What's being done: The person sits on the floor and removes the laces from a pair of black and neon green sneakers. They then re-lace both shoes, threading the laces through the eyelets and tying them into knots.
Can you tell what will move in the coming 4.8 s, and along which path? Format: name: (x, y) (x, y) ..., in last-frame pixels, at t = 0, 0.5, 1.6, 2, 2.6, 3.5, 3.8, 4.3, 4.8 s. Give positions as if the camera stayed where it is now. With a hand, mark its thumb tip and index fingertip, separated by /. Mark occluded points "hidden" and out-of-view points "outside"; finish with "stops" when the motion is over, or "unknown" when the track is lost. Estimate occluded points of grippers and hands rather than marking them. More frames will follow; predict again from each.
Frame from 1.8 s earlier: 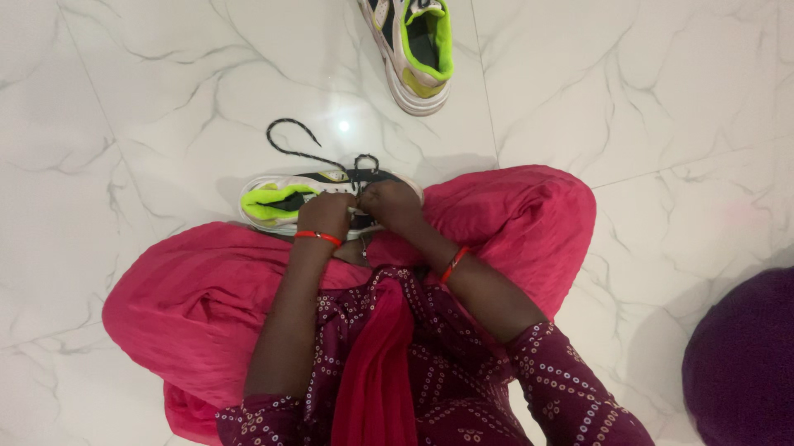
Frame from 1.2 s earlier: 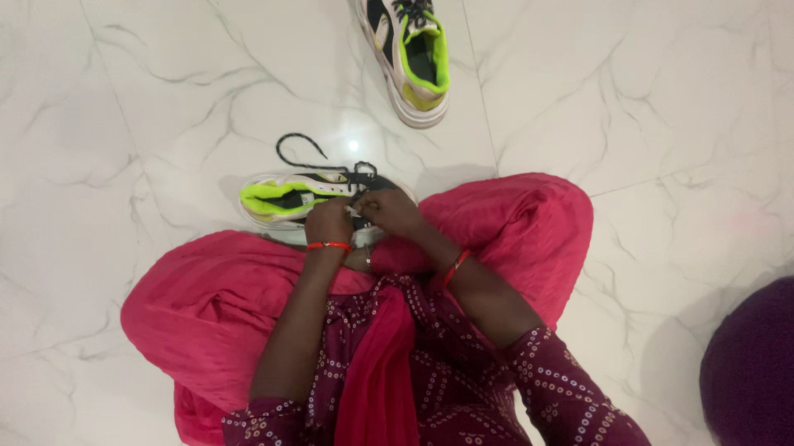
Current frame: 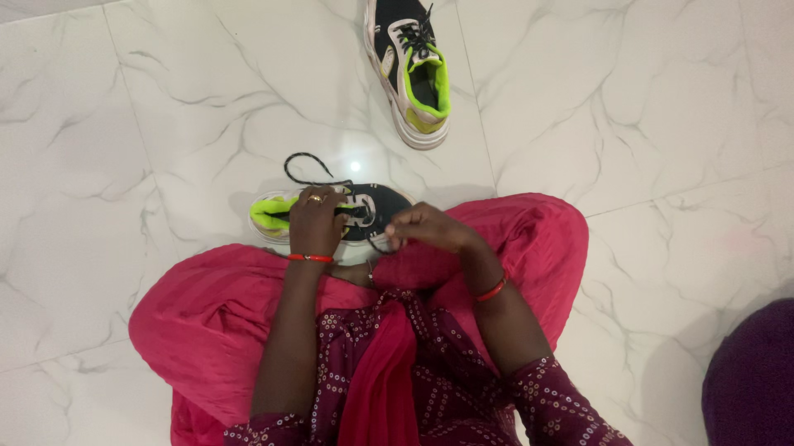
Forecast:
black and neon green sneaker: (337, 213) (345, 216) (354, 220) (340, 216) (340, 216) (344, 218) (347, 217) stops
black shoelace: (371, 230) (384, 228) (425, 187) (395, 190) (388, 187) (391, 174) (386, 190) (370, 191) (363, 194)
left hand: (344, 219)/(343, 203) (344, 205)/(339, 199) (355, 220)/(351, 211) (355, 201)/(384, 218) (353, 203)/(365, 200) (362, 226)/(357, 214) (359, 238)/(359, 219) (358, 275)/(368, 244) (357, 257)/(358, 228)
right hand: (388, 228)/(392, 244) (436, 182)/(447, 173) (510, 152)/(534, 133) (393, 227)/(388, 228) (387, 217)/(386, 217) (403, 170)/(393, 177) (376, 210)/(370, 204) (373, 225)/(374, 218) (369, 232)/(368, 225)

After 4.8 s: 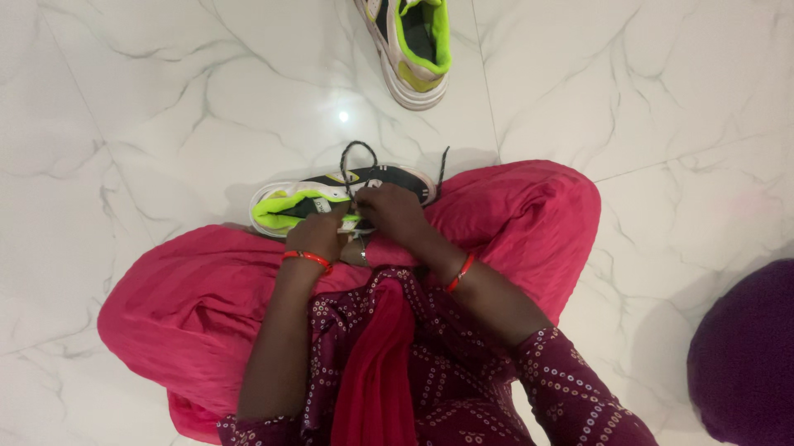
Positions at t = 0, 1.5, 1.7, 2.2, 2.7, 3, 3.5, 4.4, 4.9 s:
black shoelace: (351, 170) (367, 193) (365, 197) (345, 214) (334, 212) (372, 200) (364, 204) (353, 217) (353, 217)
left hand: (347, 238)/(347, 207) (346, 235)/(350, 210) (363, 230)/(361, 223) (309, 234)/(309, 224) (252, 185)/(249, 185) (268, 222)/(248, 227) (338, 200)/(343, 183) (342, 171)/(334, 173) (342, 170)/(333, 173)
right hand: (359, 212)/(358, 204) (372, 261)/(383, 272) (399, 222)/(411, 238) (388, 188)/(392, 197) (388, 181)/(398, 194) (420, 140)/(413, 132) (390, 173)/(385, 164) (358, 193)/(369, 191) (355, 194)/(364, 191)

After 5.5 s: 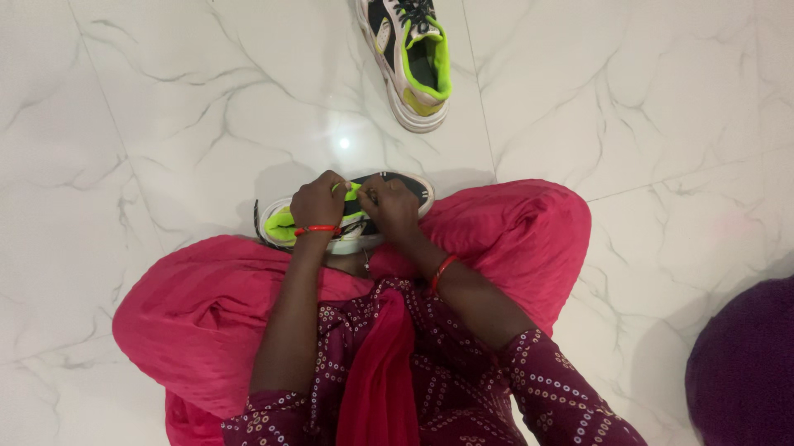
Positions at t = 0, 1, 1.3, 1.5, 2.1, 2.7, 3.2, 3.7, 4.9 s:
black and neon green sneaker: (349, 209) (337, 224) (338, 226) (343, 226) (347, 203) (347, 203) (347, 203) (350, 203) (367, 210)
black shoelace: (360, 222) (372, 208) (376, 203) (380, 209) (393, 195) (361, 176) (379, 203) (377, 193) (383, 173)
left hand: (346, 185)/(341, 189) (361, 209)/(360, 201) (359, 212)/(358, 208) (365, 216)/(363, 210) (361, 251)/(354, 237) (343, 210)/(347, 214) (378, 237)/(391, 226) (349, 209)/(345, 191) (368, 185)/(361, 189)
right hand: (358, 195)/(367, 190) (374, 182)/(375, 181) (406, 161)/(404, 159) (398, 178)/(394, 178) (451, 165)/(439, 155) (359, 240)/(350, 231) (404, 175)/(391, 162) (446, 156)/(439, 150) (377, 210)/(389, 209)

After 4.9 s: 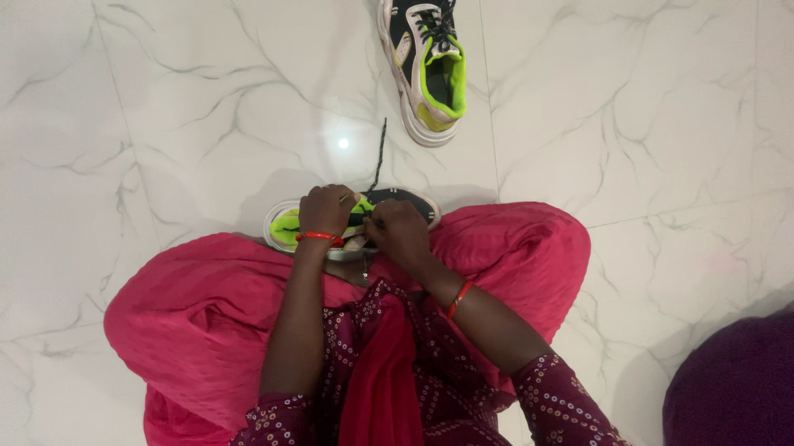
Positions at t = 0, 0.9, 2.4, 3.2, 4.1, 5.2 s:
black and neon green sneaker: (354, 218) (354, 216) (349, 219) (345, 213) (342, 215) (334, 178)
black shoelace: (375, 186) (374, 184) (355, 194) (369, 189) (364, 191) (366, 198)
left hand: (359, 196)/(350, 198) (360, 203)/(356, 203) (330, 171)/(329, 166) (326, 225)/(321, 222) (347, 219)/(340, 231) (326, 202)/(319, 200)
right hand: (366, 222)/(378, 222) (362, 221)/(371, 217) (371, 200)/(365, 193) (467, 154)/(478, 140) (407, 176)/(400, 170) (402, 258)/(397, 253)

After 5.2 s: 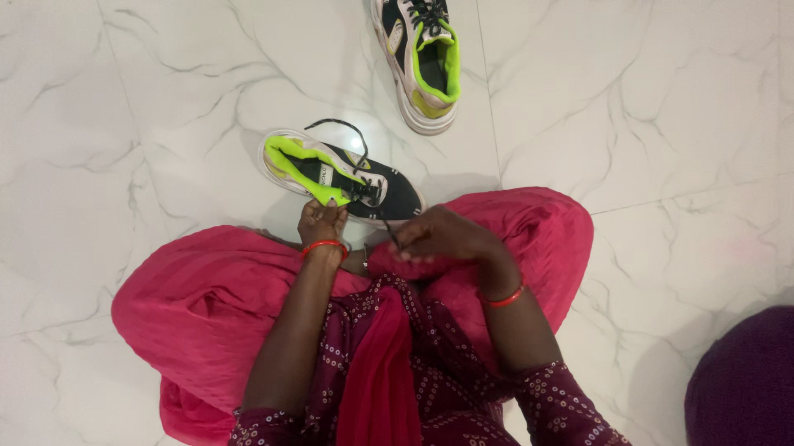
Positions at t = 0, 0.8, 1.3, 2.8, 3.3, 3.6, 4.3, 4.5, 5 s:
black and neon green sneaker: (342, 177) (350, 176) (350, 176) (348, 181) (349, 182) (347, 183) (349, 183) (348, 185) (357, 185)
black shoelace: (370, 195) (374, 164) (373, 166) (374, 189) (376, 176) (377, 185) (375, 178) (376, 181) (389, 177)
left hand: (334, 200)/(326, 199) (347, 204)/(339, 200) (348, 201)/(340, 195) (335, 191)/(334, 186) (346, 208)/(354, 198) (347, 206)/(355, 196) (353, 206)/(355, 197) (353, 203)/(353, 197) (350, 199)/(349, 194)
right hand: (407, 254)/(403, 250) (368, 191)/(366, 183) (361, 196)/(361, 190) (390, 230)/(389, 232) (384, 179)/(382, 159) (400, 168)/(385, 156) (382, 184)/(372, 168) (382, 180)/(370, 169) (482, 138)/(474, 126)

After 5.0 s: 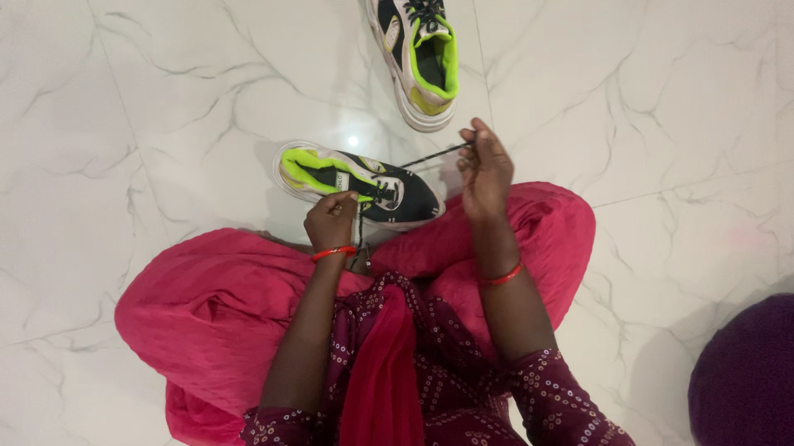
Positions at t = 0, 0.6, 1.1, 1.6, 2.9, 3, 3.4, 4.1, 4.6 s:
black and neon green sneaker: (359, 185) (352, 182) (352, 180) (354, 181) (357, 178) (357, 178) (357, 178) (378, 198) (377, 199)
black shoelace: (391, 176) (385, 187) (365, 204) (365, 202) (376, 197) (375, 198) (373, 190) (373, 214) (371, 212)
left hand: (352, 198)/(351, 193) (352, 203)/(330, 201) (350, 205)/(336, 198) (343, 200)/(336, 197) (334, 227)/(324, 243) (323, 224)/(303, 225) (356, 219)/(351, 203) (363, 201)/(360, 187) (357, 189)/(357, 188)
right hand: (483, 135)/(475, 124) (410, 176)/(404, 156) (367, 199)/(359, 188) (363, 198)/(355, 191) (376, 257)/(377, 252) (385, 247)/(384, 241) (385, 179)/(376, 176) (380, 198)/(378, 194) (369, 211)/(382, 210)

